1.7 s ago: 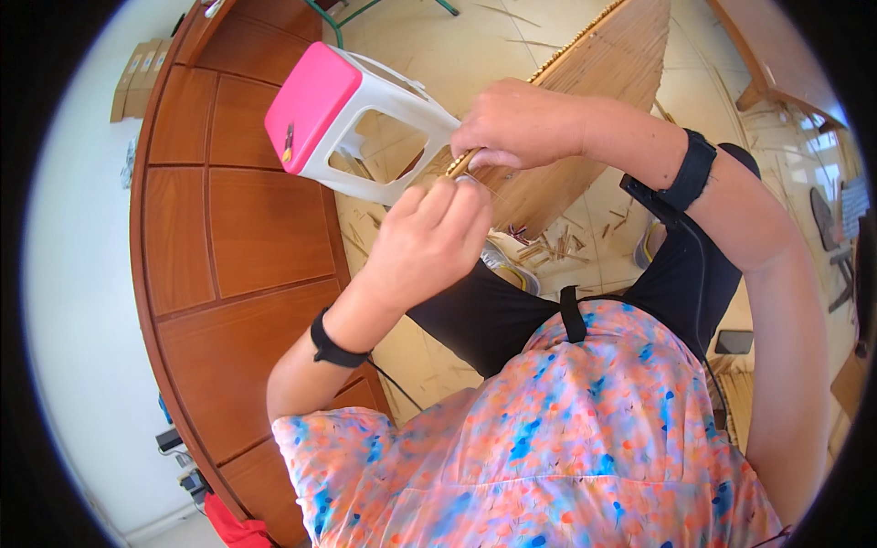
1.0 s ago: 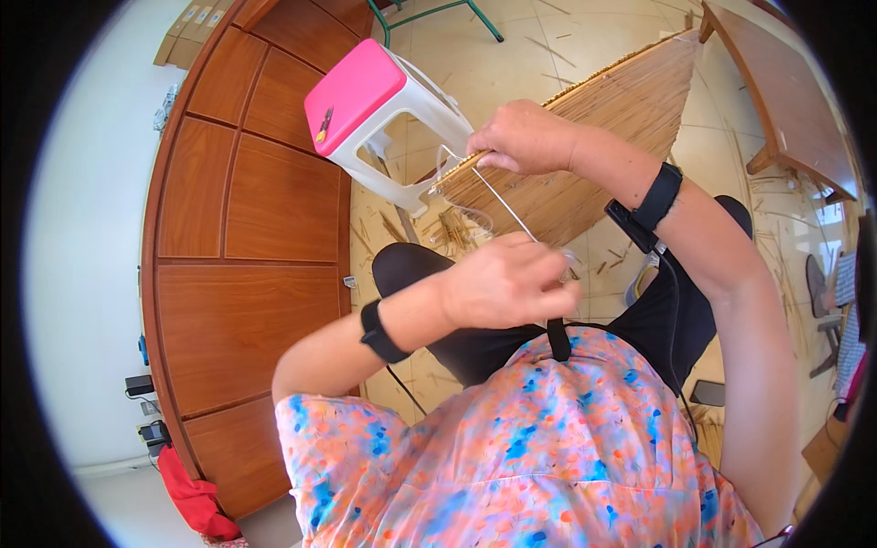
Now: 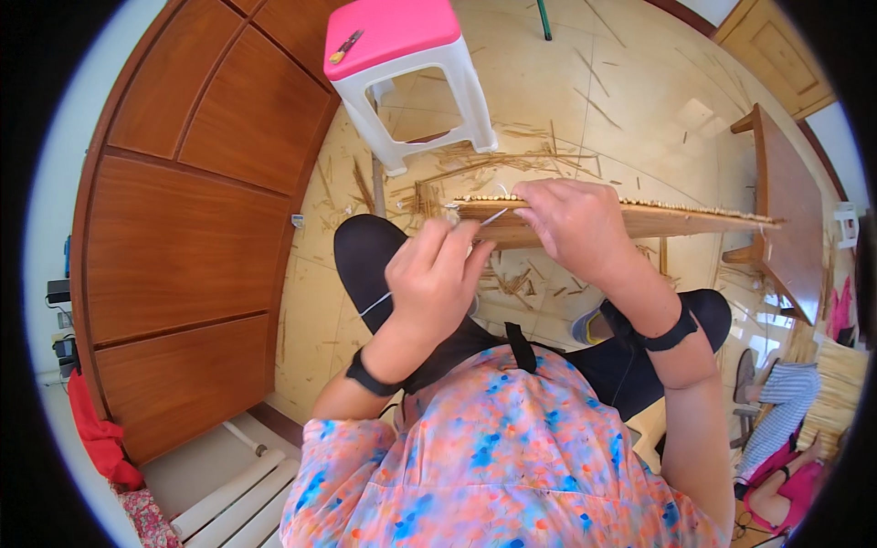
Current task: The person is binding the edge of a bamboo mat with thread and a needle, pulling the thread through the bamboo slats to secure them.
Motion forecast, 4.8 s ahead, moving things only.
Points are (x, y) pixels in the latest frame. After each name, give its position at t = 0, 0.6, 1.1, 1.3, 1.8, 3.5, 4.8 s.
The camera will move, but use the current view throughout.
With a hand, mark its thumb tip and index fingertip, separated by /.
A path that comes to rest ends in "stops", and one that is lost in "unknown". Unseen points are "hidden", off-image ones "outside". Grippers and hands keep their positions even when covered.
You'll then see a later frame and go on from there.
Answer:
bamboo slat mat: (630, 222) (603, 212) (560, 215) (560, 209) (556, 212) (604, 241) (597, 256)
metal sewing needle: (387, 410) (487, 335) (496, 304) (490, 308) (496, 295) hidden hidden
white thread: (491, 219) (502, 278) (402, 303) (465, 285) (405, 288) (411, 326) hidden
left hand: (474, 246)/(467, 234) (476, 307)/(468, 327) (497, 323)/(497, 309) (491, 329)/(491, 307) (492, 302)/(496, 314) (526, 322)/(538, 273) (489, 253)/(518, 284)
right hand: (522, 215)/(521, 192) (530, 236)/(526, 209) (529, 271)/(523, 242) (524, 269)/(516, 236) (522, 277)/(516, 243) (631, 309)/(603, 292) (631, 276)/(608, 272)

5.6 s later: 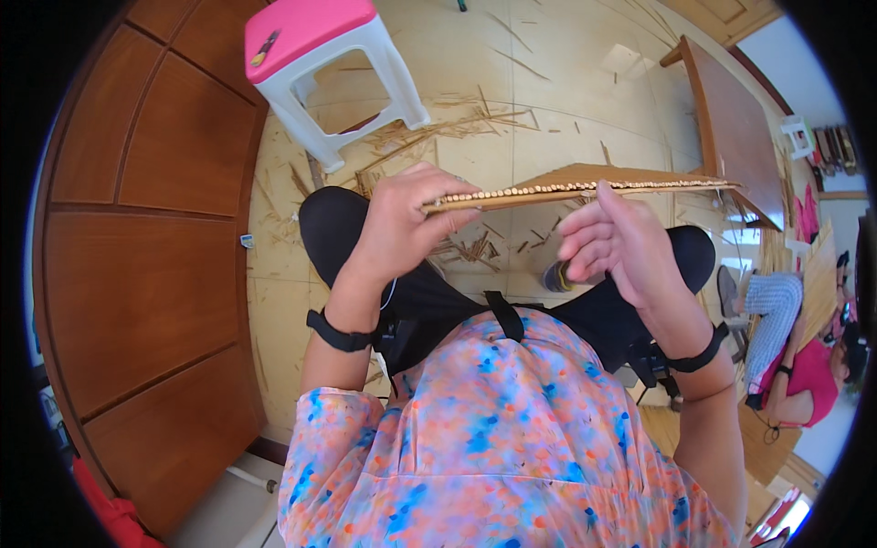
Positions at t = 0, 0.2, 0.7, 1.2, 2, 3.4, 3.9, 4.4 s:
bamboo slat mat: (575, 185) (541, 178) (539, 173) (532, 152) (537, 147) (549, 127) (546, 129) (541, 141)
metal sewing needle: hidden hidden hidden (411, 194) (425, 212) (218, 418) (174, 435) hidden
white thread: (391, 292) (387, 265) (369, 235) (400, 146) (405, 152) (310, 197) (279, 212) (385, 129)
left hand: (470, 217)/(473, 193) (447, 192)/(448, 172) (435, 156)/(435, 139) (399, 173)/(393, 160) (415, 206)/(414, 202) (215, 415)/(220, 418) (167, 444)/(168, 436) (315, 191)/(319, 193)
right hand: (593, 184)/(561, 227) (534, 183)/(542, 153) (460, 149)/(482, 141) (449, 96)/(457, 87) (458, 88)/(462, 82) (467, 29)/(476, 34) (460, 39)/(465, 40) (461, 76)/(460, 64)

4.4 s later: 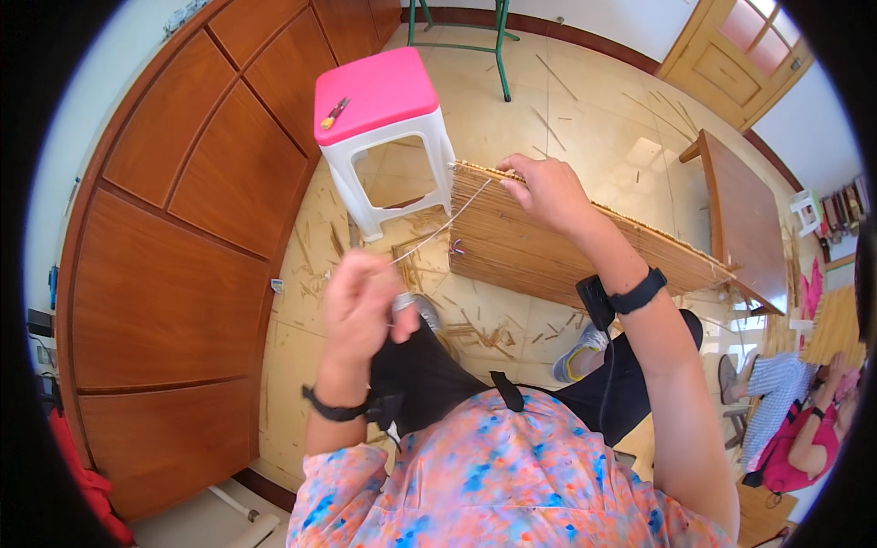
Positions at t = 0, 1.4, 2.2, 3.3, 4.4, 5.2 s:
bamboo slat mat: (562, 247) (521, 279) (543, 238) (543, 239) (529, 261) (516, 274)
metal sewing needle: hidden (478, 346) (501, 235) (494, 236) (477, 316) (469, 340)
white thread: (441, 229) (376, 289) (412, 248) (412, 248) (372, 258) (377, 253)
left hand: (377, 269)/(379, 271) (460, 362)/(470, 337) (480, 272)/(488, 240) (480, 270)/(486, 239) (464, 337)/(473, 305) (458, 359)/(473, 329)
right hand: (502, 183)/(502, 171) (508, 331)/(497, 302) (512, 229)/(511, 211) (508, 236)/(508, 216) (502, 300)/(497, 273) (500, 332)/(489, 306)

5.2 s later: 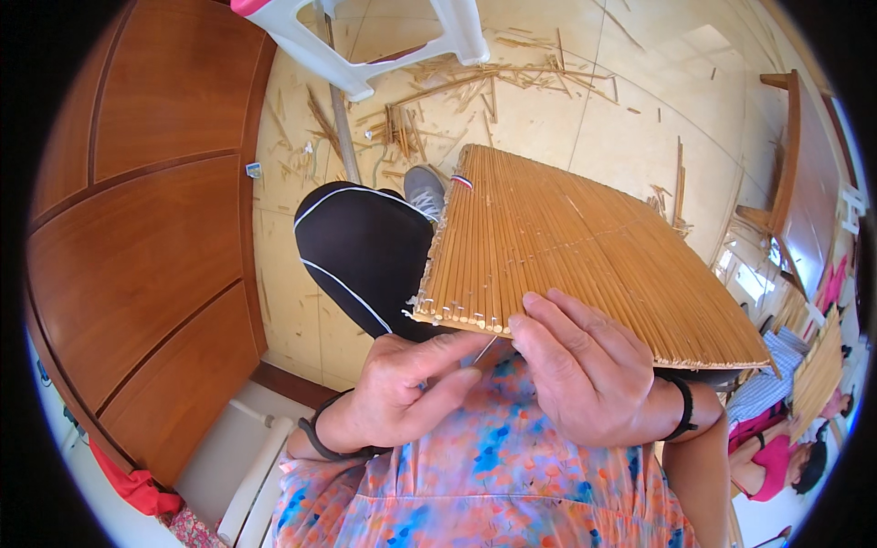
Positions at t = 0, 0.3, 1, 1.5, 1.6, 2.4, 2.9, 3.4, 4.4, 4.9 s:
bamboo slat mat: (575, 258) (569, 258) (563, 259) (563, 263) (567, 268) (624, 305) (645, 311) (714, 287) (710, 331) (716, 308)
metal sewing needle: (485, 348) (488, 359) (490, 357) (514, 327) (524, 310) (521, 250) (539, 229) (604, 291) (582, 183) (576, 218)
white thread: (336, 195) (339, 193) (333, 198) (324, 205) (320, 205) (336, 322) (347, 338) (506, 396) (600, 272) (584, 302)
left hand: (467, 375)/(492, 331) (472, 381)/(492, 343) (477, 380)/(493, 347) (489, 357)/(499, 350) (495, 346)/(507, 343) (488, 293)/(495, 293) (495, 271)/(500, 280) (479, 368)/(485, 347) (585, 175)/(590, 197) (565, 216)/(588, 230)
right hand: (531, 353)/(523, 318) (537, 364)/(525, 328) (534, 367)/(526, 333) (537, 359)/(525, 329) (540, 354)/(528, 325) (541, 286)/(538, 269) (550, 270)/(548, 250) (626, 307)/(624, 302) (629, 360)/(635, 359) (630, 324)/(631, 317)

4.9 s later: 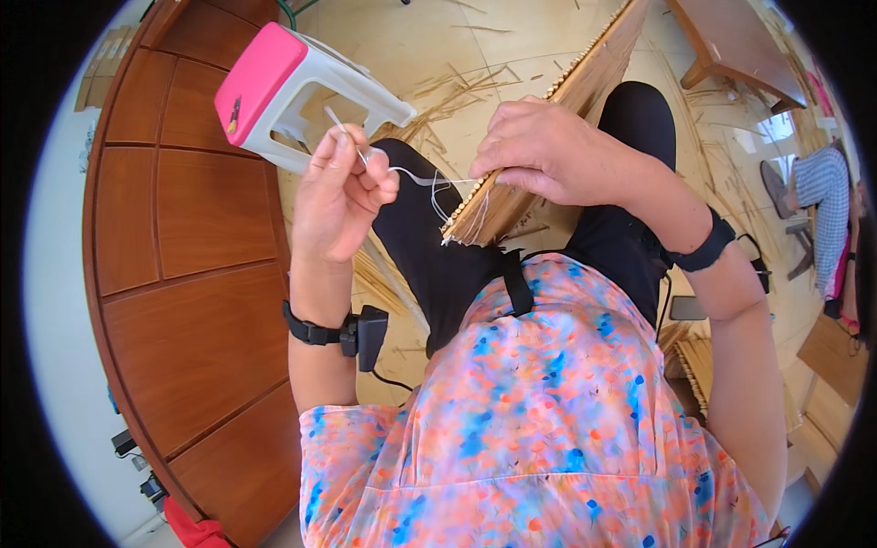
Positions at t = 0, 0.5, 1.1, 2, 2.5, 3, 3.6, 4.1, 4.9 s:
bamboo slat mat: (569, 110) (571, 109) (557, 129) (562, 162) (560, 161) (572, 155) (582, 161) stops
metal sewing needle: (343, 132) (145, 297) (471, 171) (352, 79) hidden hidden (529, 259) (521, 255) (521, 254)
white thread: (428, 182) (299, 221) (482, 208) (459, 169) (465, 196) (487, 188) (463, 187) (456, 192) (455, 189)
left hand: (337, 135)/(359, 133) (155, 306)/(148, 298) (463, 217)/(472, 183) (351, 90)/(372, 76) (383, 84)/(406, 70) (366, 100)/(379, 86) (502, 263)/(503, 251) (484, 258)/(497, 242) (480, 260)/(497, 243)
right hand: (503, 182)/(481, 171) (490, 183)/(473, 174) (516, 212)/(495, 195) (570, 288)/(553, 249) (547, 299)/(540, 259) (566, 270)/(552, 252) (580, 262)/(567, 255) stops

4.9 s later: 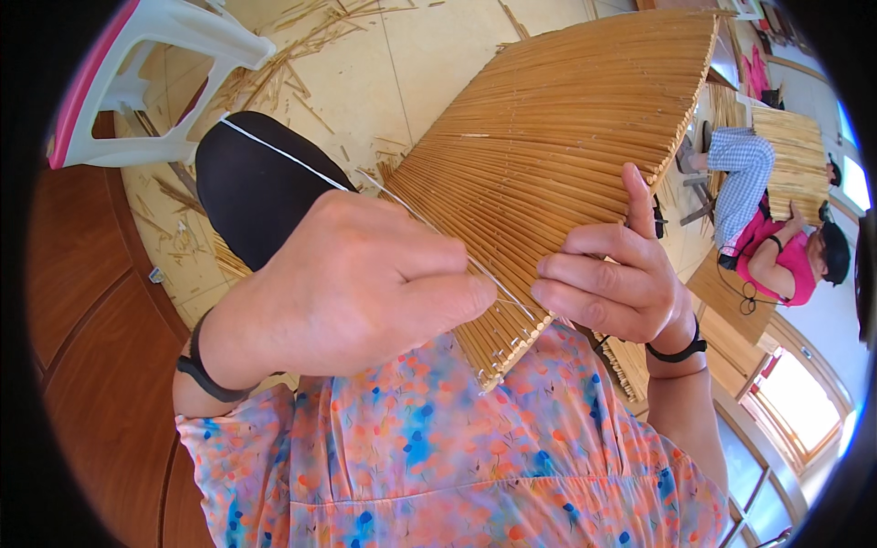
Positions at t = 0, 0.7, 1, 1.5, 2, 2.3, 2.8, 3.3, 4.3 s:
bamboo slat mat: (562, 162) (573, 165) (581, 166) (596, 182) (584, 146) (584, 145) (583, 143) (584, 146) (574, 139)
metal sewing needle: (510, 303) (521, 304) (521, 311) (478, 272) (413, 247) (422, 246) (426, 252) (440, 268) (449, 277)
white thread: (391, 197) (411, 199) (419, 209) (475, 229) (294, 165) (314, 158) (316, 154) (328, 163) (380, 195)
left hand: (445, 306)/(474, 289) (458, 311)/(491, 288) (455, 311)/(487, 294) (434, 267)/(458, 259) (389, 245)/(408, 236) (410, 244)/(420, 239) (413, 254)/(424, 243) (412, 273)/(443, 260) (383, 288)/(450, 278)
right hand: (559, 284)/(551, 285) (562, 284)/(559, 288) (562, 289)/(557, 294) (542, 281)/(522, 271) (497, 261)/(490, 257) (504, 253)/(492, 257) (491, 263)/(489, 257) (496, 276)/(488, 265) (488, 273)/(485, 260)

